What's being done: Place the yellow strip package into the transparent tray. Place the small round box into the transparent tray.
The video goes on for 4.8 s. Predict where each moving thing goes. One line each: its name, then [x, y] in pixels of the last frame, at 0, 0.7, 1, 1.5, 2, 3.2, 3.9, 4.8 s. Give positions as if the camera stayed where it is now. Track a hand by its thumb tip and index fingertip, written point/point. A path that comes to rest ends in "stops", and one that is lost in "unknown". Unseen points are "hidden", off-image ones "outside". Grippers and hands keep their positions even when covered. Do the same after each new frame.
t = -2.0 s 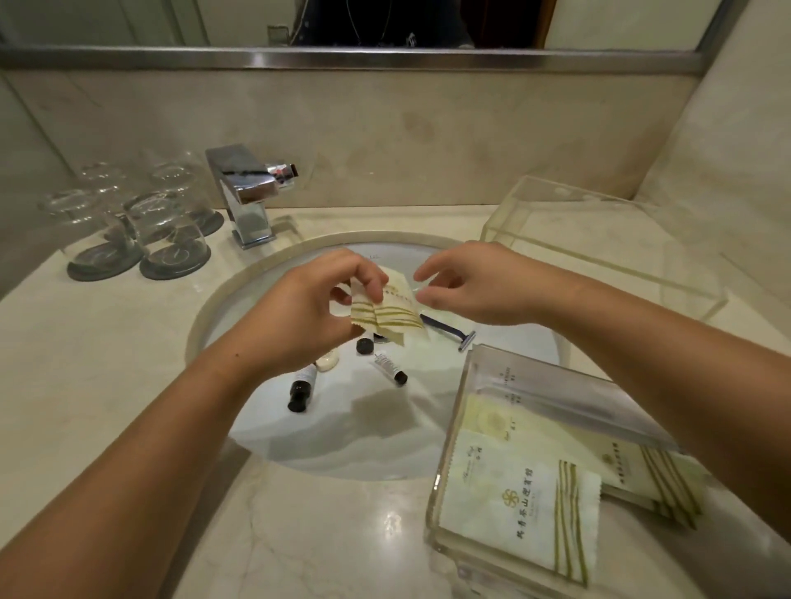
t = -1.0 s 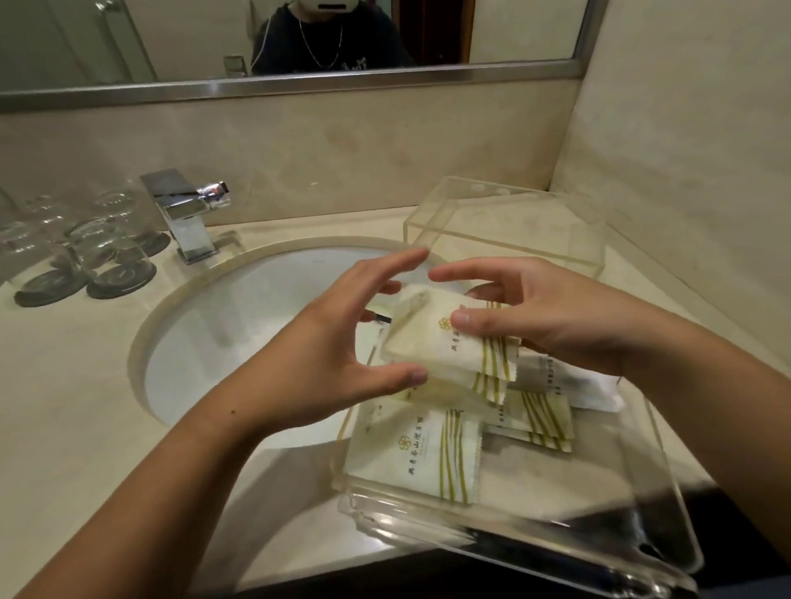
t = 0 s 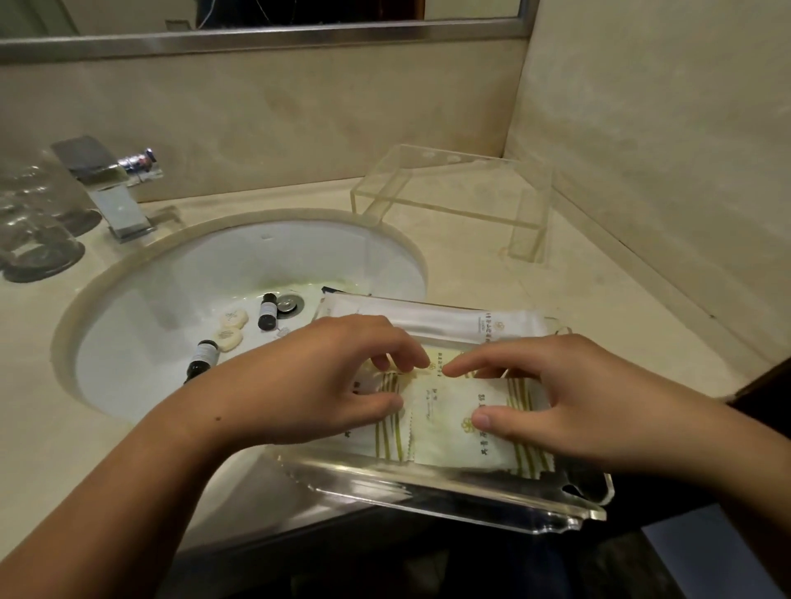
pale square packets with yellow stripes: [467, 420] [468, 420] [468, 422] [476, 436] stops
small round white box: [229, 340] [229, 340] [229, 340] [229, 340] [229, 340] [229, 340] [236, 332] [255, 279]
small round white box: [235, 320] [235, 320] [235, 320] [235, 320] [235, 320] [235, 320] [240, 294] [297, 254]
left hand: [406, 399]/[430, 364] [438, 410]/[450, 374] [437, 406]/[446, 377] [433, 391]/[443, 365] [307, 295]/[321, 276] [229, 340]/[222, 325] [235, 341]/[226, 325] [263, 274]/[273, 275]
right hand: [471, 418]/[443, 368] [478, 456]/[451, 365] [485, 486]/[448, 378] [478, 454]/[450, 373] [330, 327]/[316, 286] [244, 324]/[223, 307] [251, 309]/[228, 294] [298, 284]/[280, 236]

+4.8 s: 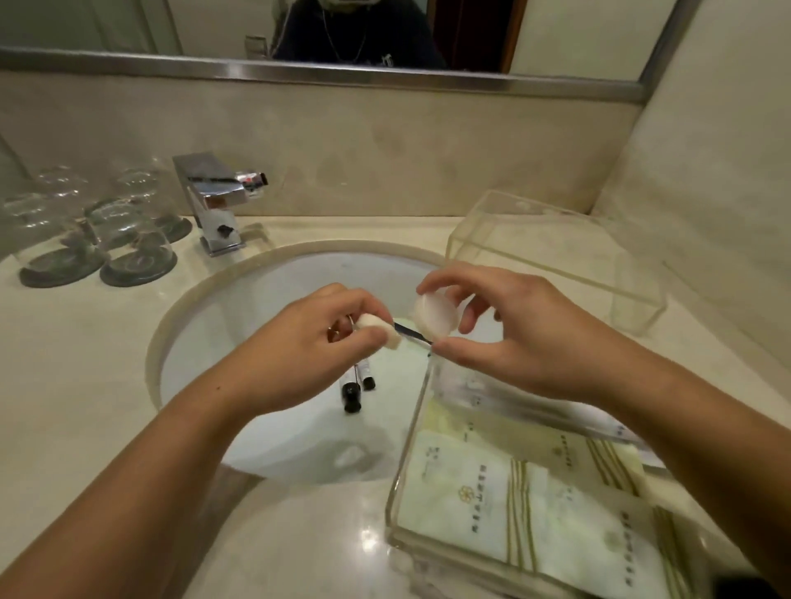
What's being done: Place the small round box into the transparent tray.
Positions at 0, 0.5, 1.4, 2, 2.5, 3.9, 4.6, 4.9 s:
small round white box: [377, 330] [491, 413] [737, 573] [688, 528] [679, 520] [719, 528] [702, 514] [705, 521]
small round white box: [435, 315] [599, 407] [781, 528] [753, 566] outside [742, 596] [738, 598] [721, 589]
left hand: [390, 327]/[394, 327] [517, 406]/[494, 422] outside/[737, 531] [729, 526]/[715, 509] [727, 519]/[716, 488] outside/[711, 545] outside/[704, 521] outside/[702, 517]
right hand: [432, 348]/[419, 292] [598, 448]/[579, 386] outside/[737, 498] outside/[711, 545] outside/[721, 590] outside/[689, 527] outside/[706, 554] outside/[717, 550]

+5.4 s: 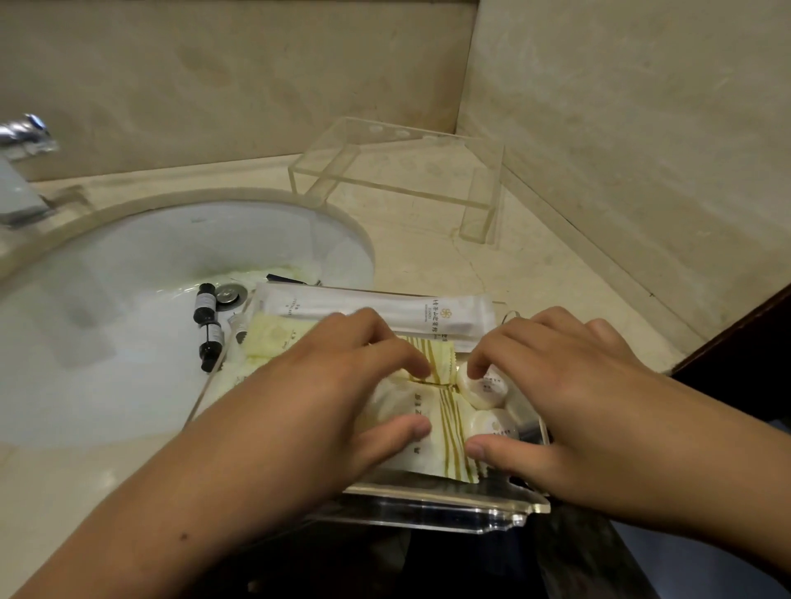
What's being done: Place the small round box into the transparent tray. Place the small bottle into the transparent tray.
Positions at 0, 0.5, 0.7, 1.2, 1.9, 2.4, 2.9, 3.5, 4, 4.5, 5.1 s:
small dark bottle with white label: [213, 343] [213, 343] [213, 343] [213, 343] [213, 340] [228, 340] [214, 279] [268, 275] [376, 405] [376, 443] [372, 456]
small dark bottle with white label: [205, 304] [205, 304] [205, 304] [205, 304] [196, 308] [186, 322] [177, 293] [202, 283] [267, 386] [273, 422] [278, 438]
left hand: [438, 429]/[441, 370] [240, 318]/[263, 297] [179, 301]/[200, 290] [166, 307]/[178, 292] [173, 309]/[214, 296] [165, 315]/[185, 304] [170, 295]/[175, 280] [200, 298]/[212, 271] [260, 421]/[293, 362] [264, 464]/[291, 406] [254, 459]/[278, 426]
right hand: [463, 452]/[459, 378] [330, 350]/[315, 295] [246, 300]/[244, 263] [199, 293]/[195, 289] [227, 333]/[197, 338] [234, 331]/[219, 326] [216, 282]/[216, 267] [255, 296]/[264, 279] [359, 452]/[375, 417] [353, 501]/[369, 442] [359, 504]/[367, 456]

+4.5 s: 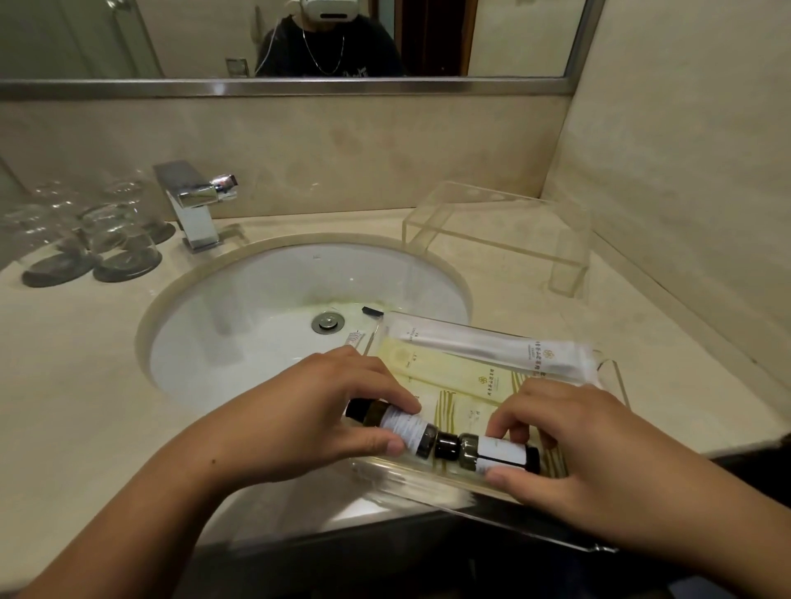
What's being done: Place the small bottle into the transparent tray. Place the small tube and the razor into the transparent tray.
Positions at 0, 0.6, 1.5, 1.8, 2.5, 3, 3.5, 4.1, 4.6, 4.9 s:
small white tube with black cap: [353, 340] [353, 340] [353, 340] [353, 340] [347, 338] [346, 308] [345, 274] [361, 259] [369, 297] [382, 294]
dark blue razor: [373, 312] [373, 312] [373, 312] [373, 312] [373, 312] [374, 299] [366, 249] [427, 333] [419, 350] [427, 345]
left hand: [409, 450]/[424, 410] [401, 445]/[417, 423] [362, 319]/[375, 313] [345, 286]/[351, 281] [350, 342]/[359, 332] [353, 348]/[355, 346] [340, 284]/[337, 281] [353, 265]/[352, 265] [344, 294]/[354, 294] [360, 300]/[359, 307]
right hand: [488, 489]/[490, 449] [498, 489]/[492, 459] [445, 349]/[439, 339] [399, 270]/[401, 272] [404, 309]/[385, 321] [391, 302]/[384, 314] [387, 265]/[377, 250] [445, 347]/[433, 336] [432, 360]/[421, 347] [441, 324]/[432, 301]

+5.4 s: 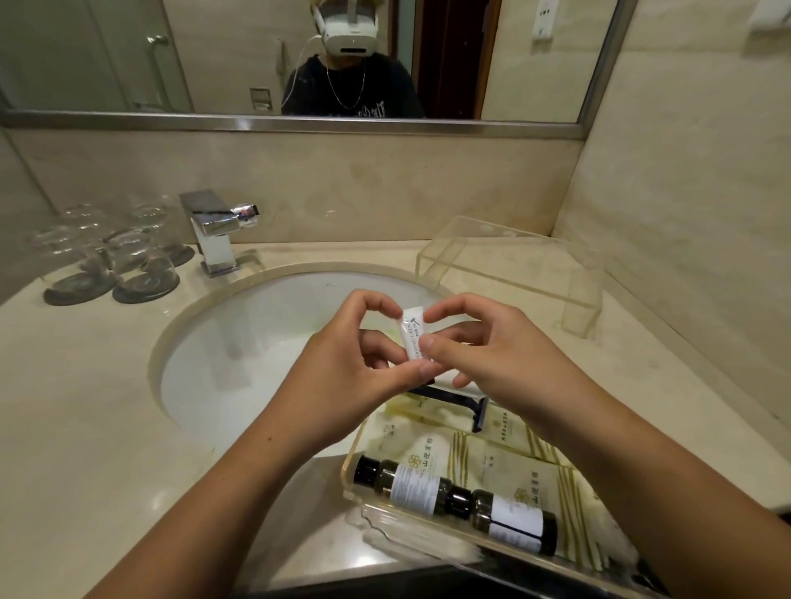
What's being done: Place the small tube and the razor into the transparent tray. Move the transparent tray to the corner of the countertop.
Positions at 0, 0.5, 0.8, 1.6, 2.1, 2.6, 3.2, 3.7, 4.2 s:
small white tube with black cap: [414, 335] [407, 391] [410, 401] [415, 397] [432, 415] stops
transparent tray: [507, 467] [507, 467] [507, 467] [507, 467] [507, 467] [484, 437] [471, 402] [470, 346] [472, 337]
left hand: [442, 367]/[405, 319] [394, 387]/[406, 367] [399, 399]/[406, 390] [378, 398]/[385, 371] [375, 424]/[378, 389] [441, 558]/[406, 395] [439, 502]/[411, 364] [448, 331]/[426, 288] [445, 309]/[430, 277]
right hand: [421, 336]/[423, 319] [405, 402]/[403, 380] [405, 409]/[400, 401] [424, 412]/[420, 392] [480, 410]/[474, 374] [559, 576]/[584, 423] [534, 550]/[584, 406] [507, 407]/[556, 326] [502, 385]/[549, 320]

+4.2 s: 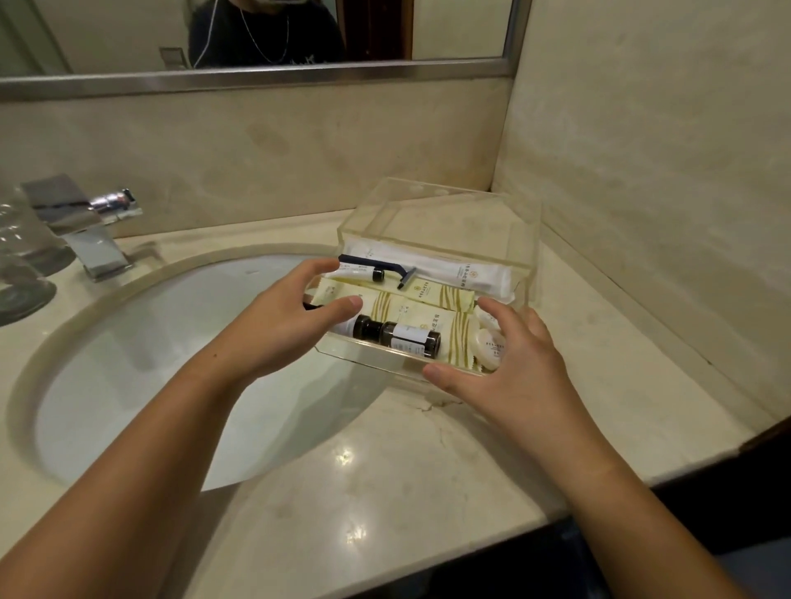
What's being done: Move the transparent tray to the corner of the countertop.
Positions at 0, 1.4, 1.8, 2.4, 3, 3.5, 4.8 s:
transparent tray: [414, 310] [426, 283] [429, 273] [435, 274] [434, 263] [434, 252] [438, 228]
left hand: [359, 292]/[343, 256] [377, 306]/[351, 236] [394, 284]/[378, 240] [409, 259]/[394, 242] [399, 264]/[390, 237] [383, 278]/[346, 212] [369, 235]/[346, 219]
right hand: [424, 373]/[476, 290] [454, 341]/[498, 266] [454, 329]/[497, 265] [467, 327]/[499, 321] [467, 309]/[498, 305] [469, 295]/[516, 260] [504, 259]/[528, 240]

